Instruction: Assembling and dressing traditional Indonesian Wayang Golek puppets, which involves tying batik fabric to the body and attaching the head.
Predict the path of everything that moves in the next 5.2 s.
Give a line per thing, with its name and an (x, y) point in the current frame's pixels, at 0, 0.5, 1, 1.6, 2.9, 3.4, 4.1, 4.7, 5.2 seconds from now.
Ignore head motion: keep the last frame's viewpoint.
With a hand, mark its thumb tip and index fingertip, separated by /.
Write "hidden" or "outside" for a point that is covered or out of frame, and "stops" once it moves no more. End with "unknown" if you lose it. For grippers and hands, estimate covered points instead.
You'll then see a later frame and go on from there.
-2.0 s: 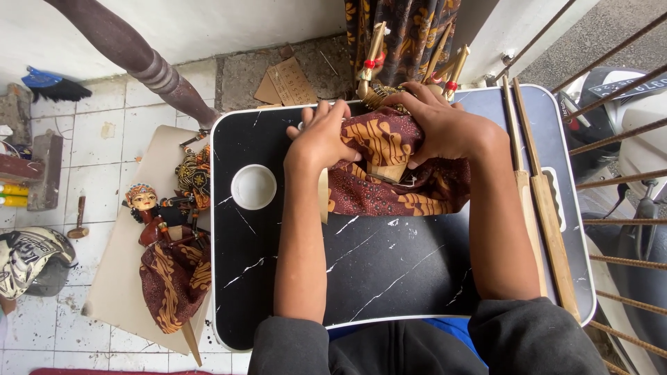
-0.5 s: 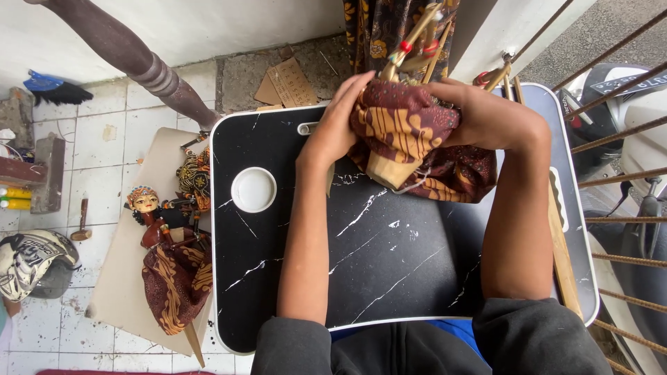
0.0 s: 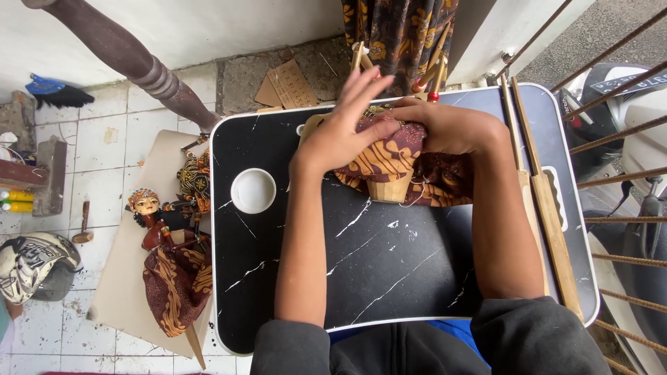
puppet body in maroon batik: (396, 151) (395, 152) (396, 158) (398, 169) (407, 168) stops
left hand: (399, 126)/(393, 78) (379, 112)/(384, 98) (370, 144)/(379, 106) (371, 165)/(382, 153) (391, 79)/(395, 98) (393, 87)/(403, 91) (451, 94)/(461, 107) outside outside
right hand: (416, 155)/(374, 123) (414, 165)/(398, 99) (411, 162)/(397, 114) (421, 159)/(412, 152) (427, 83)/(423, 91) (478, 136)/(472, 102) (593, 100)/(557, 106) outside outside

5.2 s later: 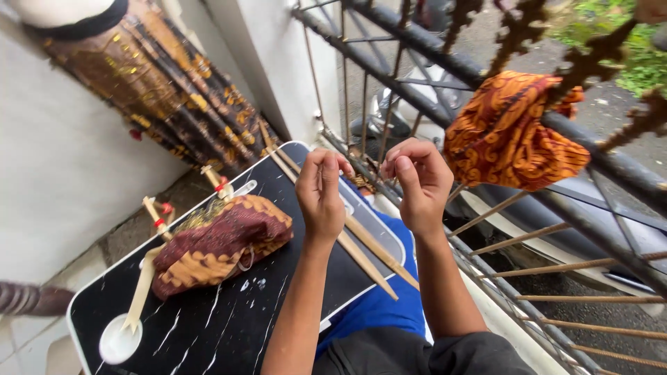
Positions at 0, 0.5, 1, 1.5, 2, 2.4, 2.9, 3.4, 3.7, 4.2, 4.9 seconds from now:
puppet head with orange-tipped crown: hidden outside outside outside outside outside (358, 91) (201, 168) (162, 205) (63, 317) (93, 302)
left hand: (327, 156)/(342, 169) (457, 108)/(464, 122) (614, 26)/outside outside outside outside (372, 151)/(323, 101) (195, 221)/(168, 200) (143, 258)/(125, 237) (39, 369)/outside (60, 351)/(25, 347)
right hand: (403, 157)/(393, 161) (536, 120)/(542, 114) (634, 68)/outside (664, 38)/outside outside (645, 72)/outside (388, 154)/(408, 93) (214, 232)/(208, 164) (158, 265)/(152, 200) outside/(35, 322) (75, 349)/(71, 304)

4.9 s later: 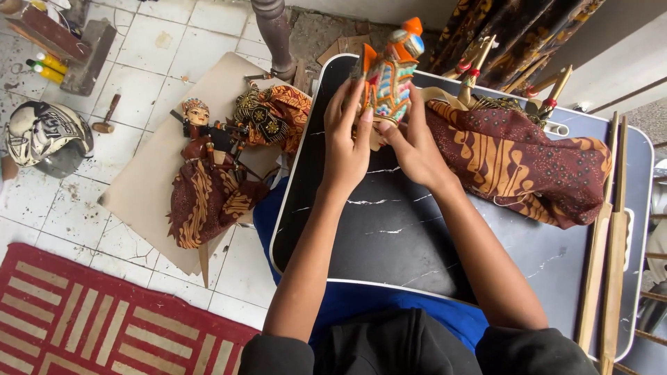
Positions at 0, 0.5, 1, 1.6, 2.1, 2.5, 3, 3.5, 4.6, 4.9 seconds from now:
puppet body in maroon batik: (505, 156) (505, 156) (505, 156) (505, 156) (505, 156) (505, 156) (505, 156) (517, 162) (532, 137) (546, 109)
puppet head with orange-tipped crown: (386, 89) (397, 93) (385, 106) (378, 115) stops
tapered wooden rod: (600, 234) (600, 234) (600, 234) (600, 234) (600, 234) (604, 261) (592, 259) (586, 213) (588, 158) (606, 151)
left hand: (369, 111)/(361, 79) (376, 109)/(373, 90) (366, 109)/(367, 100) (546, 100)/(554, 88) outside outside/(661, 177) outside (552, 155)/(504, 114) (623, 112)/(541, 99) (628, 76)/(562, 62)
right hand: (379, 123)/(404, 78) (399, 107)/(439, 59) (391, 126)/(407, 89) (620, 109)/(621, 72) outside (632, 210)/(637, 191) (617, 199)/(623, 191) (599, 151)/(578, 152) (594, 109)/(577, 116) (633, 80)/(609, 89)

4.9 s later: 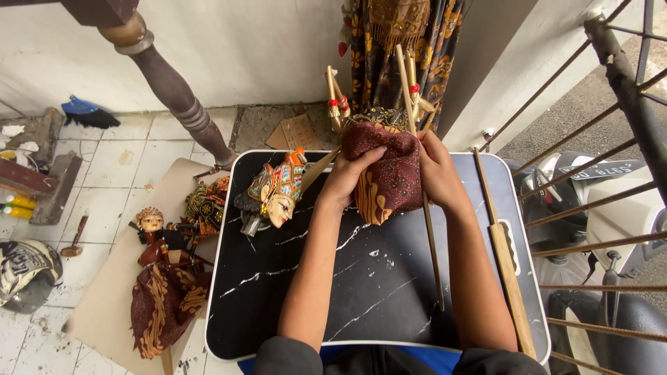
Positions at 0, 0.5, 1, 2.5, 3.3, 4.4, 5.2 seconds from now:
puppet body in maroon batik: (381, 165) (380, 132) (375, 111) (375, 137) (381, 157) (399, 191) (393, 212)
tapered wooden rod: (423, 187) (435, 173) (406, 239) (396, 233) (370, 248) (368, 271) (368, 300)
left hand: (390, 143)/(371, 134) (343, 102)/(362, 112) (335, 99)/(358, 107) (362, 117)/(338, 111) (374, 148)/(360, 126) (393, 182)/(395, 161) (373, 216)/(365, 196)
right hand: (414, 138)/(406, 145) (420, 147)/(426, 154) (392, 209)/(408, 221) (375, 192)/(393, 193) (383, 218)/(382, 225) (411, 160)/(420, 122) (390, 184)/(396, 160)

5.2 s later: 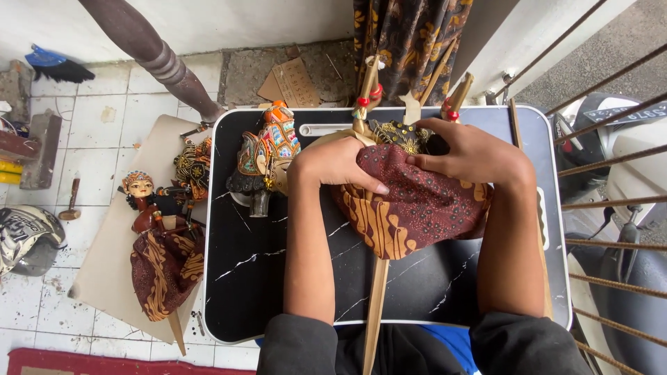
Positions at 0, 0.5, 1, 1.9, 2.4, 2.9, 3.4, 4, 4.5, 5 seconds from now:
puppet body in maroon batik: (409, 187) (403, 185) (403, 186) (393, 191) (378, 196) (391, 204) stops
puppet head with orange-tipped crown: (268, 156) (268, 156) (268, 156) (268, 156) (268, 156) (270, 157) (267, 158) (259, 154) (315, 141) (362, 126)
left hand: (386, 197)/(375, 168) (390, 179)/(374, 165) (388, 180)/(381, 163) (341, 112)/(329, 115) (311, 111)/(299, 101) (302, 154)/(264, 105) (267, 125)/(240, 109) (241, 97)/(257, 89) (301, 79)/(309, 54) (346, 79)/(348, 46)
right hand: (409, 157)/(415, 123) (402, 143)/(410, 114) (395, 142)/(410, 121) (388, 138)/(404, 117) (368, 136)/(377, 103) (313, 159)/(301, 144) (302, 184)/(292, 165) (303, 175)/(303, 126) (339, 195)/(337, 77) (366, 183)/(366, 66)

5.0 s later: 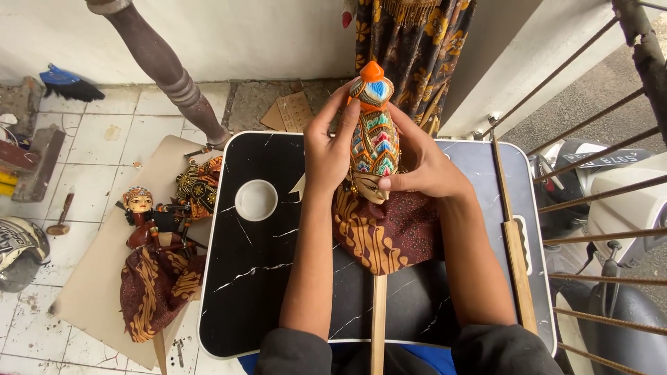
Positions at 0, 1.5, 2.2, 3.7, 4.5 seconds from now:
puppet head with orange-tipped crown: (372, 141) (422, 91) (418, 86) (416, 90) (415, 93)
left hand: (357, 106)/(359, 81) (370, 144)/(370, 144) (374, 141)/(374, 141) (364, 130)/(358, 99) (399, 85)/(388, 75)
right hand: (369, 194)/(372, 97) (422, 104)/(444, 64) (414, 98)/(443, 57) (408, 101)/(409, 84) (403, 105)/(402, 87)

